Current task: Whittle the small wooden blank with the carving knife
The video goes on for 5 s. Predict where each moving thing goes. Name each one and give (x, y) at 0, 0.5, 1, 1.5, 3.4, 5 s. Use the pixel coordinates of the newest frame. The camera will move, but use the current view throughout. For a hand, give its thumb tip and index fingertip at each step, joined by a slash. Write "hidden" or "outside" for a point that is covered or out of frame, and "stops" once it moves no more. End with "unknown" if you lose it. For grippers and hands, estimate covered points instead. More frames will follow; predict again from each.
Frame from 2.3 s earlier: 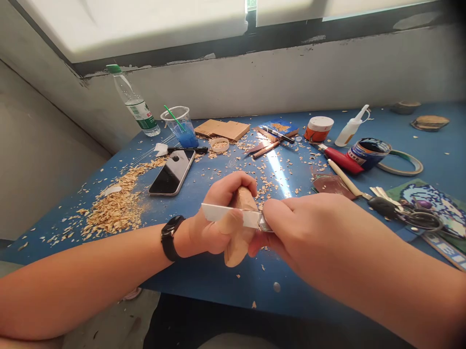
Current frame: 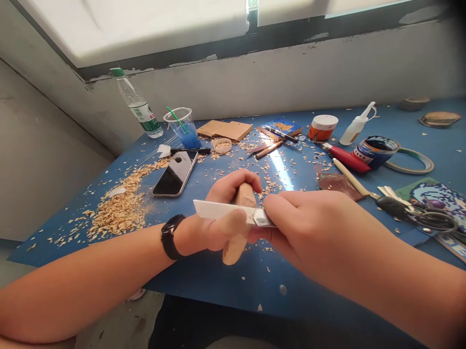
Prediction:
small oval wooden blank: (240, 227) (241, 228) (239, 216) (235, 207) (225, 193) (232, 188)
carving knife with long silver blade: (255, 216) (261, 205) (254, 201) (253, 197) (239, 182) (242, 201)
left hand: (257, 215)/(259, 196) (252, 188)/(249, 199) (243, 181)/(258, 185) (264, 234)/(267, 192) (259, 189)/(251, 167) (266, 206)/(250, 156)
right hand: (271, 222)/(279, 228) (250, 223)/(284, 223) (261, 217)/(273, 223) (262, 210)/(265, 214) (266, 195)/(266, 194) (280, 207)/(275, 210)

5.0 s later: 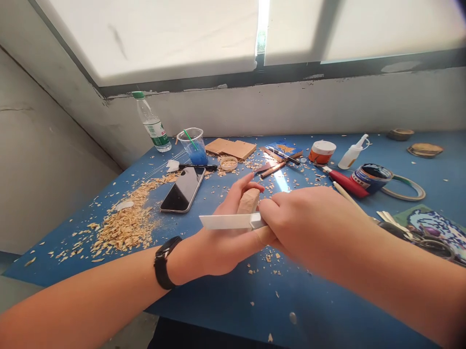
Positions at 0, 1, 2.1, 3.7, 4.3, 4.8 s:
small oval wooden blank: (246, 209) hidden (242, 223) (243, 230) (242, 229) (240, 223)
carving knife with long silver blade: (252, 221) (255, 212) (255, 208) (255, 217) (255, 214) (256, 205)
right hand: (289, 228)/(284, 231) (271, 224)/(283, 228) (274, 218)/(276, 218) (271, 230)/(274, 230) (275, 221)/(280, 225) (264, 218)/(281, 221)

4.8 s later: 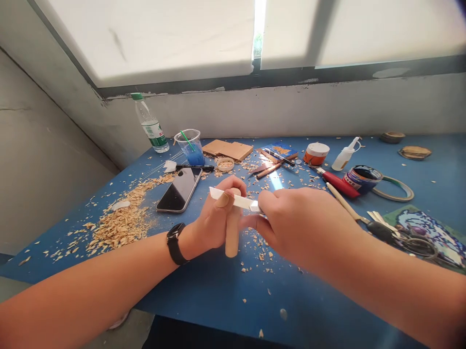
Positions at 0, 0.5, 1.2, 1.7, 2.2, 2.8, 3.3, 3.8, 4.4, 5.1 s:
small oval wooden blank: (233, 222) (235, 225) (239, 229) (245, 226) (243, 229) (245, 228) (240, 226) (241, 228) (239, 230) (234, 225)
carving knife with long silver blade: (250, 205) (246, 221) (255, 211) (258, 213) (258, 203) (258, 213) (255, 206) (254, 213) (253, 218) (255, 198)
right hand: (258, 217)/(274, 221) (273, 230)/(274, 232) (263, 226)/(277, 225) (279, 227)/(282, 228) (258, 225)/(281, 218) (273, 221)/(282, 225) (261, 221)/(275, 219) (265, 222)/(277, 225) (258, 229)/(275, 233) (241, 220)/(276, 215)

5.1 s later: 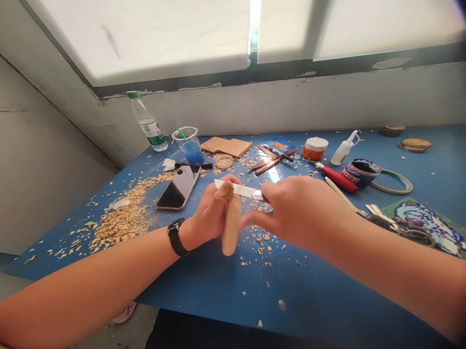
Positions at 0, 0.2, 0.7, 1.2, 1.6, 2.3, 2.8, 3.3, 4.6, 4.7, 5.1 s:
small oval wooden blank: (232, 221) (235, 212) (234, 205) (234, 205) (231, 199) (237, 204) (238, 205) (235, 214) (242, 212) (241, 214) (237, 218)
carving knife with long silver blade: (253, 194) (251, 195) (248, 200) (245, 211) (244, 206) (247, 212) (247, 213) (248, 204) (245, 221) stops
left hand: (231, 177)/(240, 196) (226, 176)/(244, 185) (252, 213)/(250, 178) (260, 226)/(259, 190) (259, 215)/(250, 188) (276, 227)/(250, 185) (274, 224)/(248, 191) (272, 214)/(246, 190) (277, 229)/(255, 199) (275, 231)/(254, 198) (270, 234)/(249, 206)
right hand: (239, 215)/(275, 211) (244, 207)/(270, 213) (251, 206)/(263, 211) (264, 210)/(263, 210) (266, 207)/(265, 208) (280, 212)/(273, 217) (282, 214)/(274, 219) (275, 214)/(274, 216) (272, 230)/(272, 225) (271, 230)/(272, 226) (256, 235)/(272, 227)

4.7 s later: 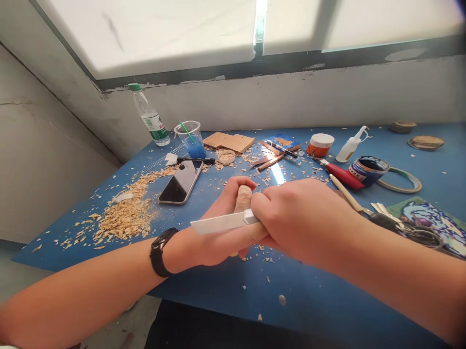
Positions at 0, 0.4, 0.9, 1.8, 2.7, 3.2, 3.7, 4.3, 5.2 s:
small oval wooden blank: (242, 208) (238, 212) (239, 211) (237, 211) (235, 210) (232, 218) (230, 214) (227, 210) (229, 209)
carving knife with long silver blade: (245, 217) (247, 219) (249, 217) (258, 195) (244, 219) (243, 229) (247, 218) (253, 203) (253, 198)
left hand: (277, 226)/(256, 193) (272, 230)/(251, 201) (275, 228)/(251, 193) (268, 205)/(241, 187) (265, 245)/(255, 192) (268, 251)/(257, 201) unknown
right hand: (272, 226)/(273, 222) (257, 230)/(273, 222) (282, 227)/(273, 225) (281, 206)/(285, 210) (269, 220)/(261, 217) (264, 218)/(259, 225) (273, 213)/(264, 217) (275, 218)/(271, 226) (254, 205)/(272, 211)

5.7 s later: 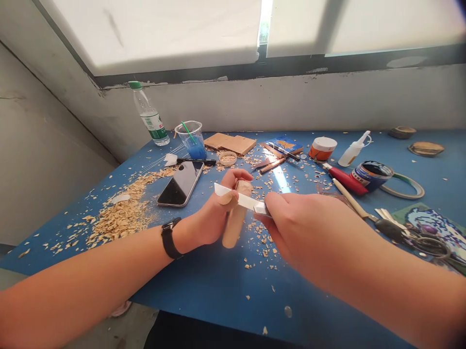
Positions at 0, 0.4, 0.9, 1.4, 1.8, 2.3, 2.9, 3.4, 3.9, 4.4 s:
small oval wooden blank: (236, 215) (227, 221) (232, 226) (232, 227) (234, 231) (236, 236) (237, 230) (241, 222) stops
carving knife with long silver blade: (256, 206) (255, 217) (254, 221) (253, 217) (255, 212) (248, 231) (250, 219) (256, 199) (254, 199) (256, 209)
left hand: (244, 188)/(250, 182) (238, 188)/(252, 193) (251, 207)/(257, 201) (254, 202)/(253, 200) (247, 198)/(251, 203) (242, 223)/(252, 207) (246, 203)/(249, 199) (249, 182)/(250, 195) unknown
right hand: (277, 215)/(282, 226) (269, 230)/(279, 242) (259, 231)/(273, 244) (255, 231)/(272, 230) (254, 229)/(269, 229) (270, 253)/(263, 246) (266, 228)/(271, 231) (255, 217)/(270, 209) (262, 218)/(260, 199) (258, 218)/(268, 214)

